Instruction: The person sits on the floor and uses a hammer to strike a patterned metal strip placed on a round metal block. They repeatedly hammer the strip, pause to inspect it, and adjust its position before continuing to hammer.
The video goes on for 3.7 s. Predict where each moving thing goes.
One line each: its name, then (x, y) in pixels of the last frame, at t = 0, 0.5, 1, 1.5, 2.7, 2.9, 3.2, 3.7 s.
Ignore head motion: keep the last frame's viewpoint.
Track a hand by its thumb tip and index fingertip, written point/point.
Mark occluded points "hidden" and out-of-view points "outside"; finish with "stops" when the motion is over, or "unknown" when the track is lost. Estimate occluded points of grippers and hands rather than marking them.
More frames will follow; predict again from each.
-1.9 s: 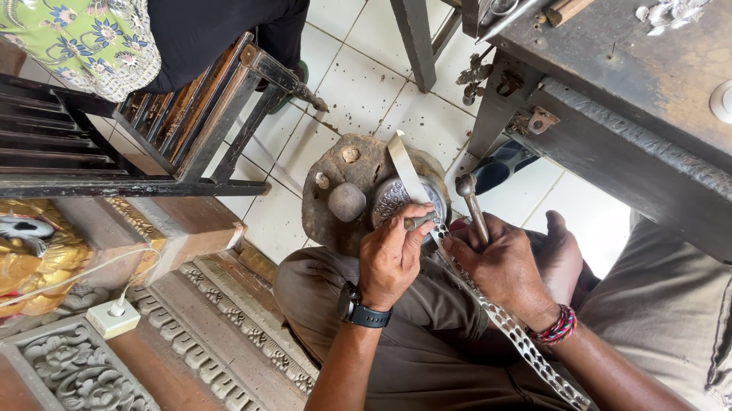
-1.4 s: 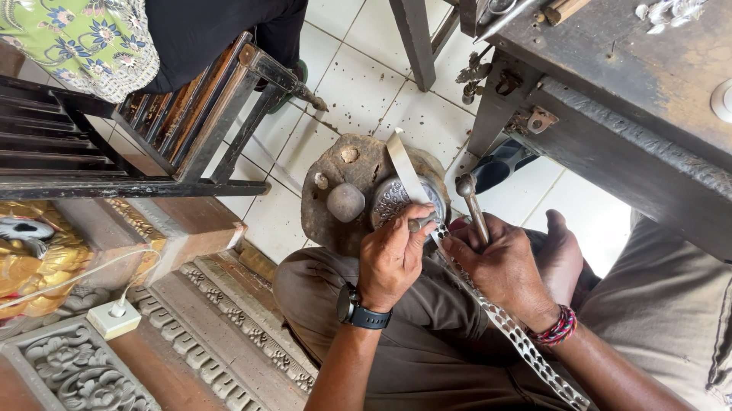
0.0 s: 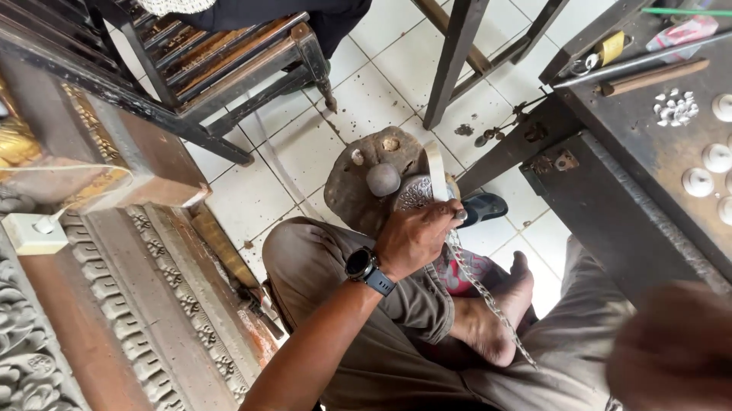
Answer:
small ball-peen hammer: hidden hidden hidden (513, 221) (496, 211) stops
long perforated metal strip: (461, 260) (460, 255) (464, 253) (470, 256) (476, 261) stops
left hand: (457, 223)/(463, 200) (453, 220)/(460, 202) (456, 217)/(464, 207) (465, 224)/(467, 209) (467, 209)/(468, 200) stops
right hand: (597, 335)/(637, 337) (602, 350)/(602, 325) (560, 249)/(555, 256) (518, 269)/(523, 259) (462, 224)/(478, 232) stops

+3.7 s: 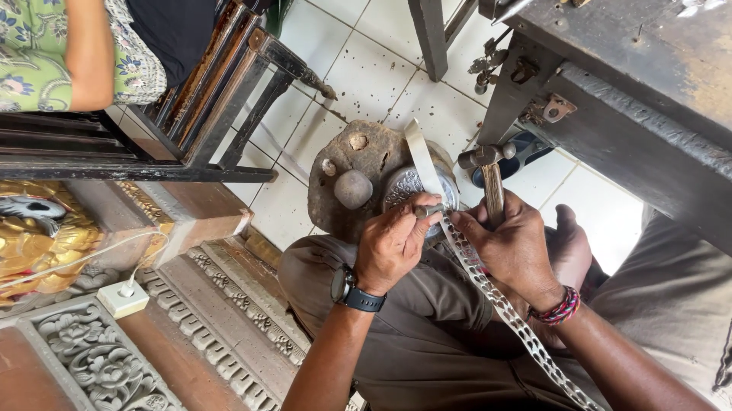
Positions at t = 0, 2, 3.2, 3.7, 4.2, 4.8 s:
small ball-peen hammer: (493, 191) (519, 212) (545, 322) hidden hidden hidden
long perforated metal strip: (475, 266) (459, 282) (474, 284) (475, 274) (472, 280) (464, 267)
steel punch tool: (429, 210) (438, 228) (442, 220) (435, 210) (410, 207) (397, 257)
left hand: (440, 216)/(437, 202) (433, 227)/(432, 213) (445, 227)/(444, 208) (449, 217)/(443, 208) (419, 210)/(424, 200) (442, 239)/(418, 259)
right hand: (456, 218)/(477, 223) (534, 236)/(559, 221) (563, 338)/(561, 314) (439, 246)/(442, 225) (450, 235)/(452, 236) (458, 253)/(459, 247)

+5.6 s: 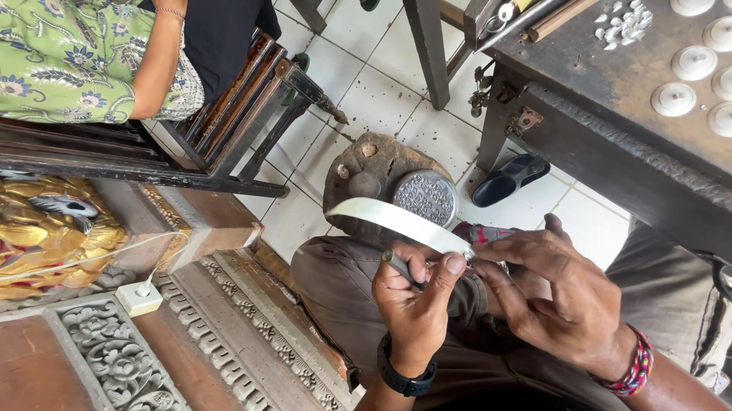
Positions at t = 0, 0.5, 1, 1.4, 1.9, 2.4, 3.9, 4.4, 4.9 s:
long perforated metal strip: (463, 249) (461, 253) (465, 255) (469, 256) (474, 256) (474, 252) (442, 234) (456, 234) (460, 242)
steel punch tool: (400, 267) (400, 268) (407, 270) (408, 276) (412, 279) (412, 269) (394, 192) (405, 195) (408, 195)
left hand: (454, 260)/(423, 280) (456, 268)/(423, 282) (461, 266)/(431, 286) (462, 269)/(428, 290) (467, 270)/(433, 290) (463, 258)/(433, 281) (401, 195)/(400, 182) (398, 194)/(406, 187) (410, 193)/(408, 182)
right hand: (479, 272)/(509, 255) (475, 284)/(508, 258) (477, 278)/(507, 249) (488, 275)/(512, 245) (490, 273)/(517, 250) (481, 279)/(499, 246) (448, 219)/(452, 223) (449, 223)/(455, 231) (454, 224)/(457, 234)

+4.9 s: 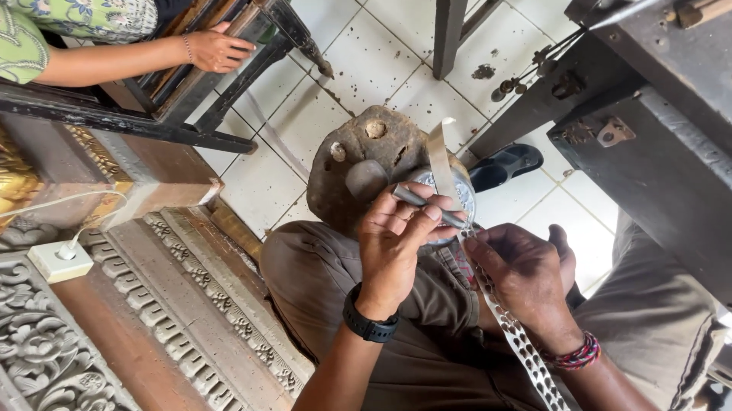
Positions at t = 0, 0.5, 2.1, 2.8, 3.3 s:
small ball-peen hammer: hidden hidden hidden (627, 309) (503, 244)
long perforated metal strip: (477, 265) (479, 268) (493, 278) (494, 291) (492, 296)
steel punch tool: (430, 207) (433, 204) (464, 227) (464, 229) (467, 235)
left hand: (435, 206)/(430, 189) (429, 200)/(431, 189) (479, 235)/(469, 226) (477, 239)/(471, 222) (470, 238)/(475, 220)
right hand: (473, 243)/(474, 254) (476, 243)/(476, 249) (560, 228)/(525, 249) (603, 329)/(604, 302) (529, 280)/(514, 254)

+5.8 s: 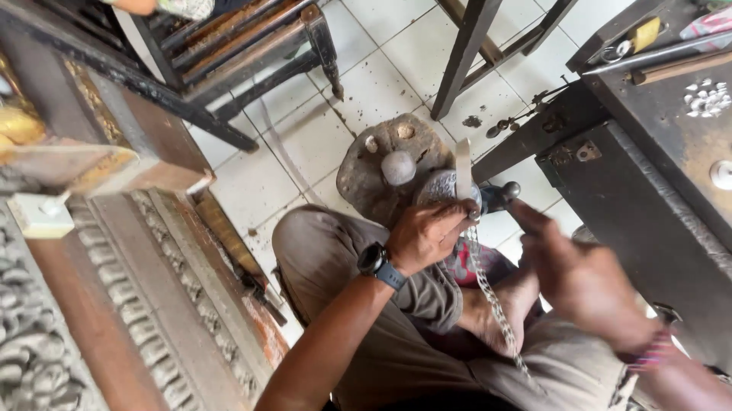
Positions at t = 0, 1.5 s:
long perforated metal strip: (478, 268) (490, 256)
left hand: (471, 228)/(474, 210) (476, 209)/(477, 203)
right hand: (541, 262)/(538, 213) (497, 336)/(491, 325)

